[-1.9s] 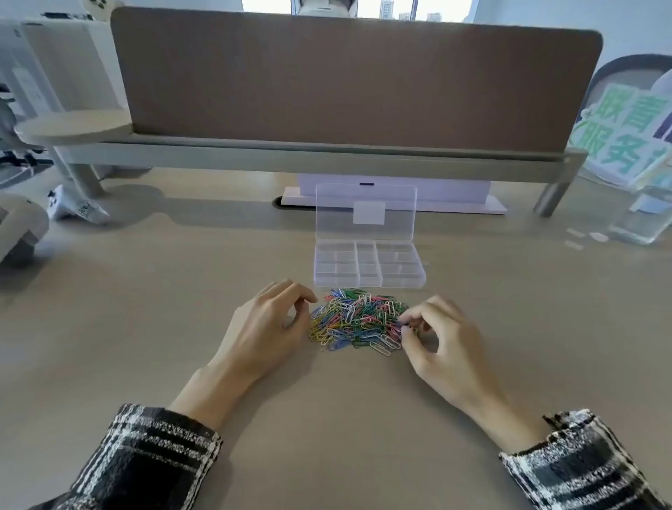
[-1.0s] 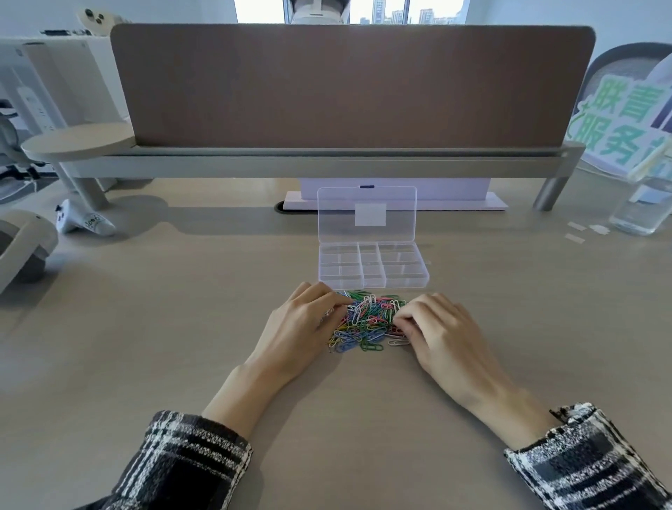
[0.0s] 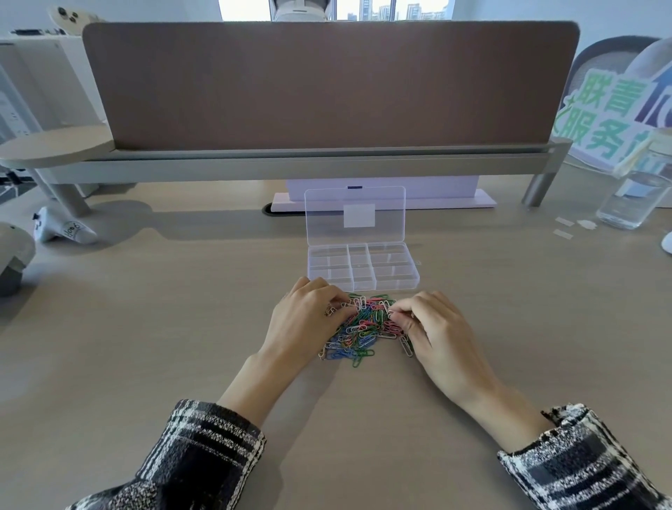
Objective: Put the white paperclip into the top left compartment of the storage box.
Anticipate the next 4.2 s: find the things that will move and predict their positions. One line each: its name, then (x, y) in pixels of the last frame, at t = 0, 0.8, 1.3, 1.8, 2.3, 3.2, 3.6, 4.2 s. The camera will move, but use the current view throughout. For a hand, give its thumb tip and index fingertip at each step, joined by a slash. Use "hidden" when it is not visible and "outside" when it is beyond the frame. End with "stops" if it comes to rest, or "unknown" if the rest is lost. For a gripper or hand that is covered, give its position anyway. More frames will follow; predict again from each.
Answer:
white paperclip: (390, 309) (358, 296) (369, 288) (379, 279) (391, 274) (395, 272) (394, 272) (388, 276)
left hand: (354, 301)/(349, 294) (331, 289)/(335, 288) (320, 282)/(324, 280) (353, 290)/(356, 289) (372, 288)/(369, 286) (368, 285)/(368, 287) (374, 282)/(373, 285) (367, 279)/(362, 287)
right hand: (395, 312)/(395, 312) (357, 295)/(351, 290) (355, 302)/(345, 296) (380, 281)/(379, 282) (390, 279)/(387, 278) (395, 275)/(392, 275) (396, 274)/(393, 275) (389, 278)/(387, 278)

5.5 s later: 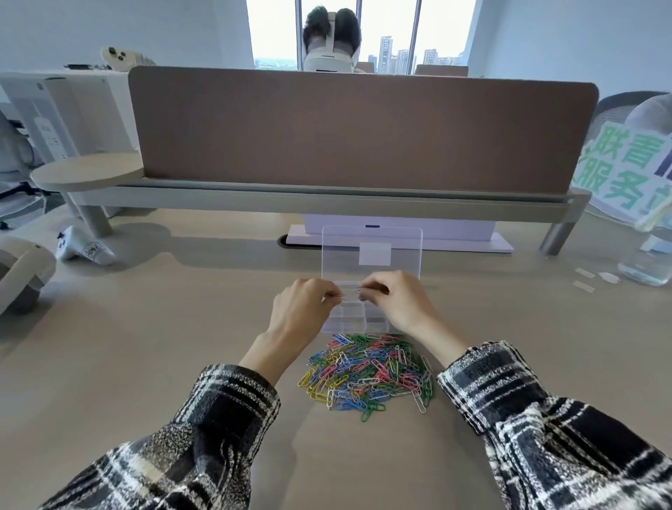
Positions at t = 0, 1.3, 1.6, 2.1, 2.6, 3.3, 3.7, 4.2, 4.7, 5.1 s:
white paperclip: (420, 403) (420, 403) (420, 403) (420, 403) (420, 403) (421, 404) (421, 408) (418, 402) (412, 399) (408, 393)
left hand: (339, 292)/(340, 292) (329, 334)/(328, 332) (324, 334)/(323, 333) (328, 333)/(329, 328) (348, 348)/(334, 347) (342, 350)/(352, 349) (346, 349)/(358, 346) (353, 344)/(353, 344) (390, 384)/(398, 387) (393, 382)/(397, 384)
right hand: (361, 290)/(355, 289) (357, 335)/(358, 336) (334, 343)/(335, 334) (349, 334)/(352, 336) (407, 342)/(414, 347) (403, 414)/(433, 406) (411, 402)/(419, 404) (421, 399)/(428, 406) (418, 404)/(420, 398) (414, 393)/(419, 390)

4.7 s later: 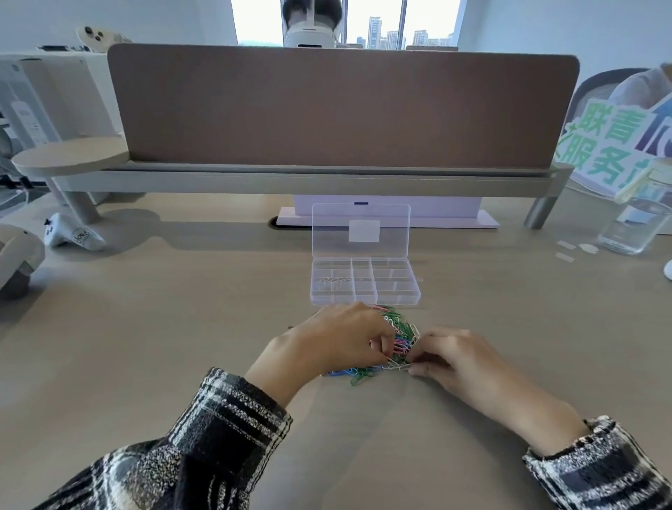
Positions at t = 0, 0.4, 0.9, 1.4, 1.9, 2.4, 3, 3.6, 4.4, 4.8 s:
white paperclip: (402, 366) (398, 361) (401, 363) (415, 336) (419, 331) (396, 319) (369, 268) (337, 266) hidden hidden
white paperclip: hidden hidden hidden hidden (388, 340) (388, 328) (333, 281) (329, 267) hidden hidden
left hand: (381, 351)/(388, 355) (383, 349)/(387, 351) (404, 373)/(386, 357) (375, 357)/(375, 370) (381, 336)/(382, 340) (381, 323)/(386, 330) (327, 272)/(331, 276) (325, 268)/(328, 264) (303, 325)/(308, 325) (313, 324)/(313, 315)
right hand: (407, 370)/(409, 364) (403, 360)/(409, 356) (406, 359)/(410, 359) (417, 339)/(420, 340) (416, 333)/(419, 337) (401, 322)/(401, 325) (373, 275)/(370, 270) (342, 266)/(337, 262) (349, 363)/(342, 341) (354, 336)/(345, 328)

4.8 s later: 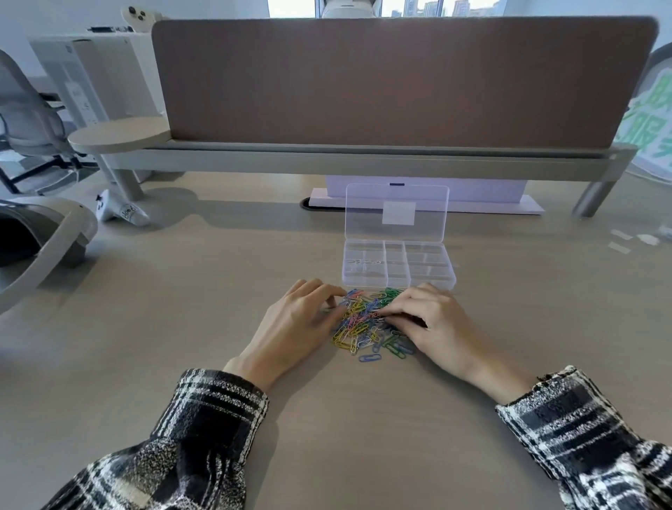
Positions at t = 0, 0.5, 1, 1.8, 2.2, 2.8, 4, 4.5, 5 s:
left hand: (346, 304)/(346, 295) (345, 314)/(342, 308) (348, 319)/(347, 314) (346, 321)/(349, 313) (349, 321)/(351, 310) (347, 316)/(343, 317) (335, 293)/(339, 294) (337, 301)/(341, 299) (329, 300)/(336, 300)
right hand: (386, 318)/(377, 310) (379, 320)/(370, 314) (378, 310)/(362, 305) (388, 315)/(362, 314) (374, 304)/(349, 299) (364, 308)/(360, 309) (352, 315)/(352, 311) (361, 316)/(357, 312) (359, 322)/(359, 316)

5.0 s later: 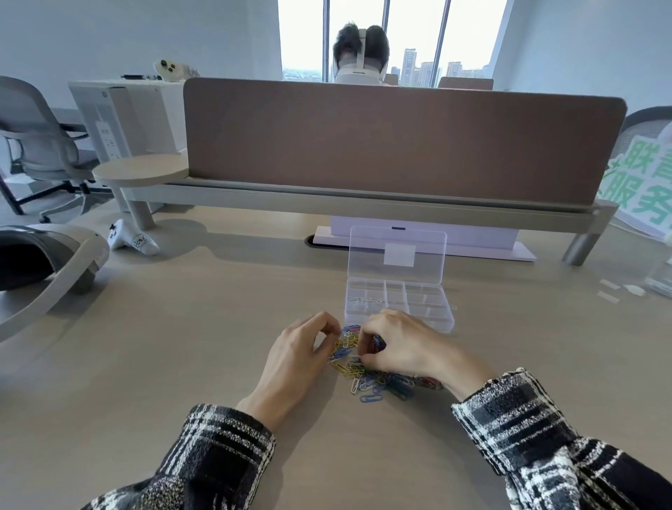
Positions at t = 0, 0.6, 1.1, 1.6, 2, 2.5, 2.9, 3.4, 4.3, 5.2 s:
white paperclip: hidden (351, 340) (339, 332) (344, 331) (345, 332) (365, 295) hidden hidden hidden hidden
left hand: (332, 337)/(339, 337) (345, 341)/(353, 338) (332, 330)/(338, 331) (336, 330)/(343, 329) (339, 332)/(346, 335) (359, 286)/(363, 286) (346, 284)/(353, 280) (352, 356)/(354, 351) (357, 381)/(352, 375) (349, 368)/(346, 368)
right hand: (361, 360)/(361, 354) (355, 343)/(350, 343) (350, 348)/(360, 343) (349, 331)/(347, 331) (346, 334)/(346, 330) (421, 332)/(416, 333) (419, 335)/(414, 335) (381, 372)/(373, 359) (366, 380)/(366, 376) (363, 373)/(371, 369)

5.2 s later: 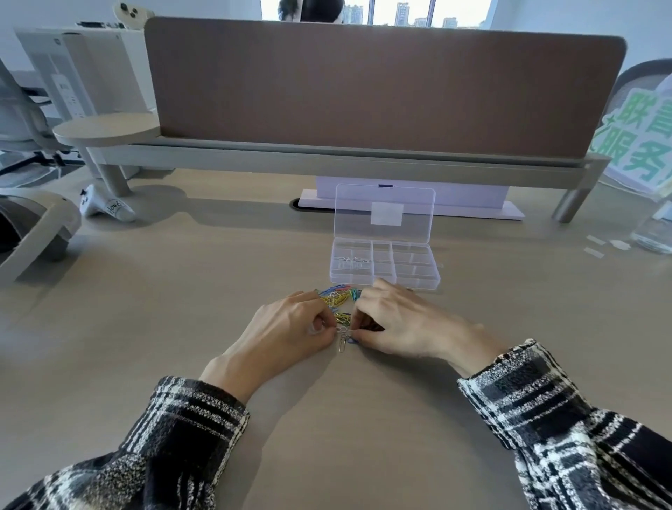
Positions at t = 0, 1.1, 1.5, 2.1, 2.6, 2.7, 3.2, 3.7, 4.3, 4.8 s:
white paperclip: hidden hidden hidden (378, 322) (387, 319) (387, 320) (381, 311) (390, 316) (357, 244) hidden
left hand: (334, 326)/(332, 325) (362, 321)/(356, 322) (366, 323)/(365, 321) (364, 316)/(364, 321) (380, 316)/(384, 319) (381, 317)/(385, 320) (374, 308)/(379, 314) (385, 318)/(391, 318) (351, 241)/(355, 241) (331, 264)/(338, 264)
right hand: (348, 330)/(356, 325) (414, 317)/(412, 320) (411, 321)/(410, 324) (390, 327)/(387, 322) (390, 326)/(389, 320) (390, 326)/(388, 322) (392, 325)/(398, 317) (394, 321)/(398, 316) (406, 309)/(405, 321) (428, 305)/(427, 312)

